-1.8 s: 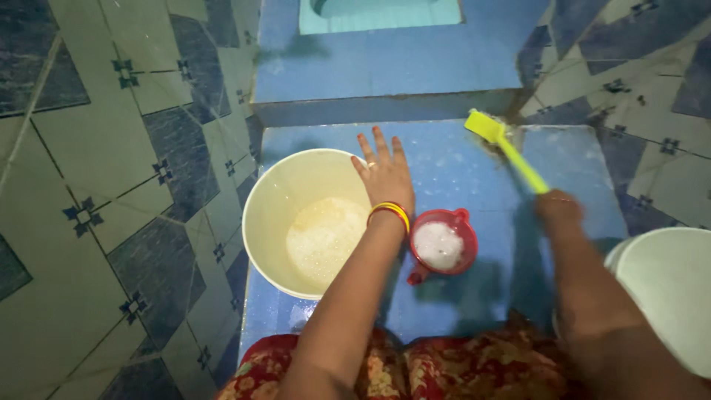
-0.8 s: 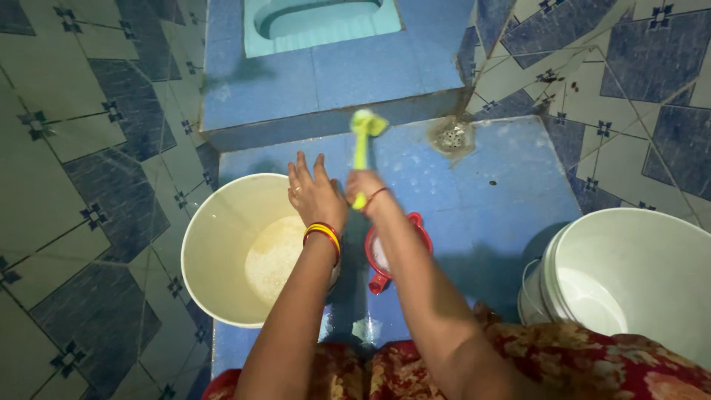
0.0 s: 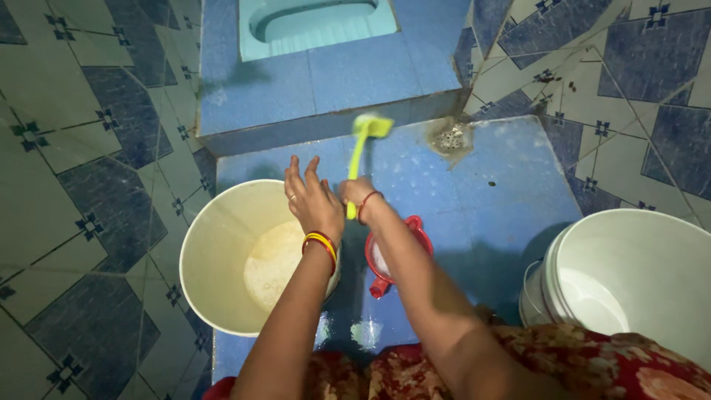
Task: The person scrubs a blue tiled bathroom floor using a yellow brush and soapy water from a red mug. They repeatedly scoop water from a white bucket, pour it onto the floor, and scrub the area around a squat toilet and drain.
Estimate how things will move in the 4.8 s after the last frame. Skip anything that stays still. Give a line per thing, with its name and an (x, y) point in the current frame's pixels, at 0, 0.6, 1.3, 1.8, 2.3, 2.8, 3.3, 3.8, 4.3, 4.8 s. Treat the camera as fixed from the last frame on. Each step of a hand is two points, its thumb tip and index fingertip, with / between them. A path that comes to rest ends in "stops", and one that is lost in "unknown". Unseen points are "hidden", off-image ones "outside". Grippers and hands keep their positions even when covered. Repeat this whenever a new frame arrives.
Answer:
yellow long-handled scrub brush: (357, 162) (348, 162) (397, 137) (353, 167) (363, 157) (397, 153) (423, 175) (427, 177) (426, 187) (384, 147)
red plastic mug: (388, 254) (388, 254) (388, 254) (388, 254) (388, 254) (412, 242) (392, 210) (364, 133) (385, 152) (370, 227)
left hand: (324, 183)/(315, 160) (321, 183)/(311, 159) (319, 182)/(307, 158) (320, 184)/(308, 158) (319, 185)/(305, 158) (406, 256)/(391, 233) (391, 190)/(384, 192) (370, 97)/(357, 97) (389, 145)/(379, 140) (383, 237)/(380, 232)
right hand: (346, 181)/(351, 184) (344, 172)/(352, 176) (378, 154)/(383, 156) (340, 189)/(343, 191) (347, 181)/(348, 181) (396, 166)/(398, 168) (442, 204)/(442, 199) (435, 203)/(437, 200) (430, 207)/(442, 221) (368, 170)/(372, 173)

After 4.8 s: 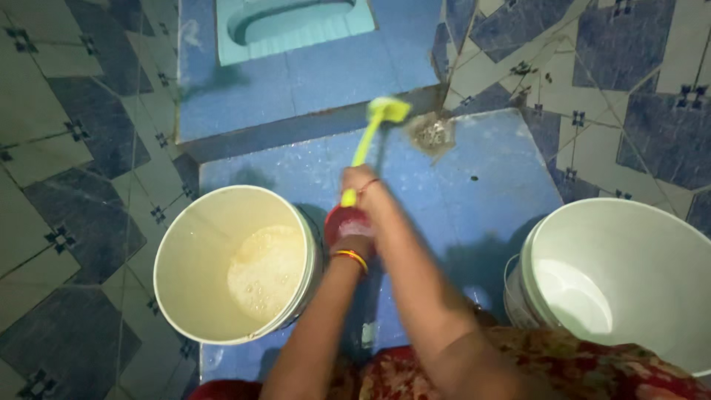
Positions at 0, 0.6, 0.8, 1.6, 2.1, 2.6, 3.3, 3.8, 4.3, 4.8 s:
yellow long-handled scrub brush: (362, 149) (352, 144) (400, 131) (390, 144) (353, 162) (366, 176) (353, 138) (406, 120) (459, 110) (436, 118)
left hand: (364, 239)/(361, 233) (298, 188)/(303, 171) (296, 186)/(303, 171) (292, 182)/(297, 165) (287, 196)/(287, 176) (300, 190)/(303, 191) (300, 191)/(303, 191) (303, 192)/(306, 193) (308, 192)/(308, 192) (314, 191)/(310, 188)
right hand: (348, 172)/(351, 175) (338, 159)/(342, 163) (371, 143)/(376, 144) (373, 161)/(374, 163) (340, 175)/(346, 177) (371, 198)/(390, 197) (388, 144)/(395, 141) (430, 132)/(445, 120) (484, 118)/(504, 113) (462, 125)/(472, 119)

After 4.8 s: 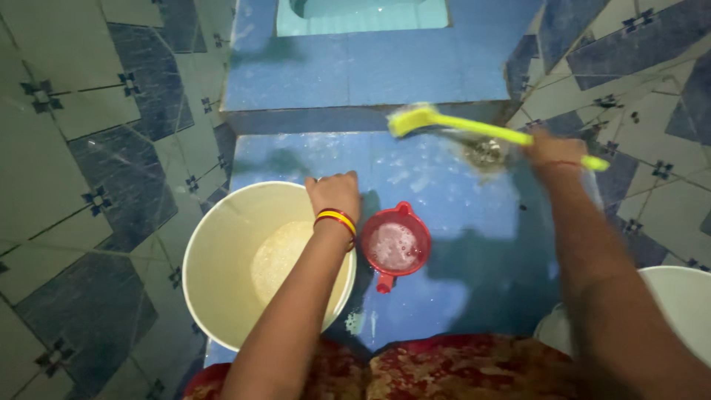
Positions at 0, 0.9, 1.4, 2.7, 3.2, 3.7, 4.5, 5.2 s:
yellow long-handled scrub brush: (493, 132) (372, 149) (377, 141) (300, 131) (453, 135) (383, 156) (489, 137) (297, 171)
cream-white bucket of soapy water: (269, 267) (272, 280) (276, 269) (273, 278) (272, 278) (269, 279) (283, 287) (278, 300)
left hand: (352, 192)/(349, 188) (335, 164)/(328, 169) (327, 186)/(325, 183) (327, 188)/(322, 189) (326, 191)/(320, 193) (332, 210)/(321, 201) (366, 194)/(341, 199) (320, 191)/(311, 200)
right hand: (522, 146)/(534, 141) (395, 162)/(410, 154) (401, 155)/(417, 147) (331, 145)/(343, 139) (479, 145)/(487, 137) (414, 168)/(420, 164) (534, 142)/(543, 142) (339, 186)/(345, 182)

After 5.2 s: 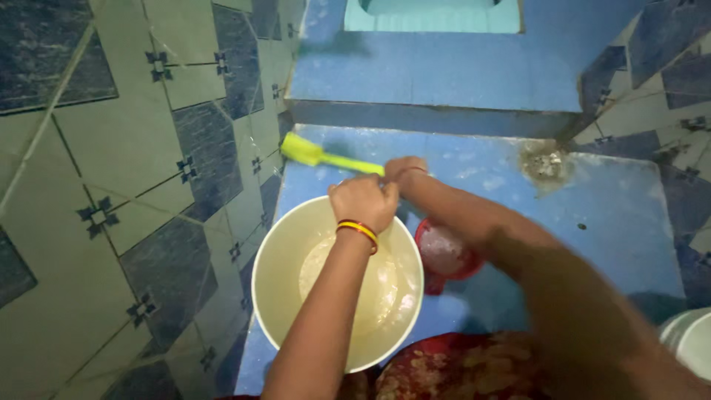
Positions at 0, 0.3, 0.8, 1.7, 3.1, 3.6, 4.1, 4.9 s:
yellow long-handled scrub brush: (350, 163) (366, 161) (538, 186) (516, 188) (544, 210) (561, 219) (563, 196) (585, 195)
cream-white bucket of soapy water: (338, 283) (346, 289) (348, 272) (362, 246) stops
left hand: (391, 184)/(376, 191) (398, 190)/(381, 203) (431, 188)/(403, 191) (484, 219)/(463, 202) (483, 218)/(465, 198) (522, 244)/(513, 226) (519, 216)/(512, 203) (553, 221)/(548, 206)
right hand: (390, 184)/(395, 181) (395, 179)/(404, 177) (567, 220)/(577, 224) (495, 195)/(494, 206) (513, 225)/(515, 226) (538, 237)/(528, 249) (541, 199)/(528, 209) (566, 198)/(551, 202)

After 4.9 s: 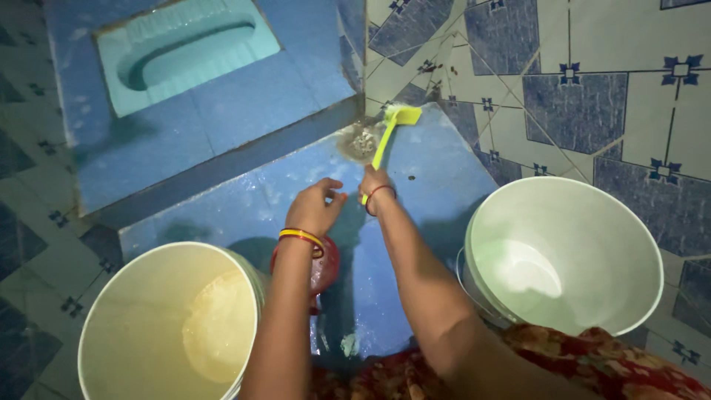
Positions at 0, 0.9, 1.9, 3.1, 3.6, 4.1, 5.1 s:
yellow long-handled scrub brush: (381, 150) (420, 100) (418, 160) (558, 220) (501, 175) (563, 251) (422, 217)
empty white bucket: (562, 258) (562, 258) (562, 258) (423, 379) (430, 385) stops
left hand: (346, 194)/(339, 183) (351, 195)/(343, 184) (388, 198)/(382, 196) (444, 300)/(433, 287) (444, 255)/(425, 251) (486, 329)/(473, 321) (420, 261)/(404, 254)
right hand: (370, 159)/(363, 169) (403, 96)/(409, 104) (417, 196)/(422, 194) (605, 231)/(602, 221) (526, 184)/(540, 195) (598, 238)/(620, 268) (464, 239)/(475, 235)

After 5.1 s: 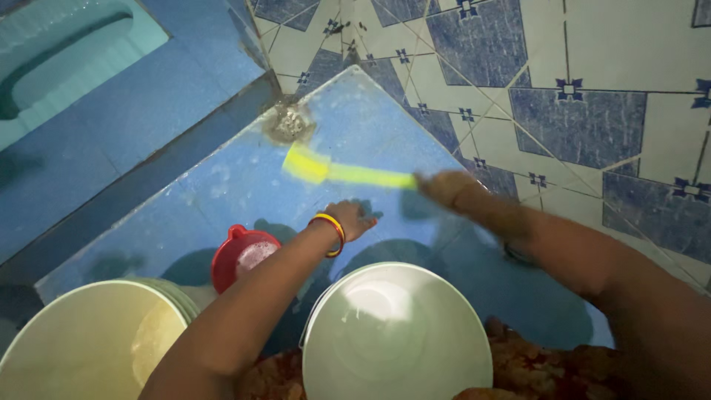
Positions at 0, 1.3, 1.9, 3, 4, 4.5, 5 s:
yellow long-handled scrub brush: (372, 177) (389, 161) (485, 167) (456, 58) (455, 148) (478, 151) (472, 238)
left hand: (377, 222)/(362, 219) (375, 220)/(361, 207) (375, 221)/(363, 206) (383, 227)/(372, 207) (376, 231)/(369, 212) (393, 222)/(376, 214) (348, 214)/(335, 202)
right hand: (417, 189)/(429, 182) (428, 172)/(441, 181) (531, 201)/(533, 184) (516, 117)/(517, 95) (485, 160)/(499, 172) (535, 181)/(524, 160) (561, 257)/(522, 233)

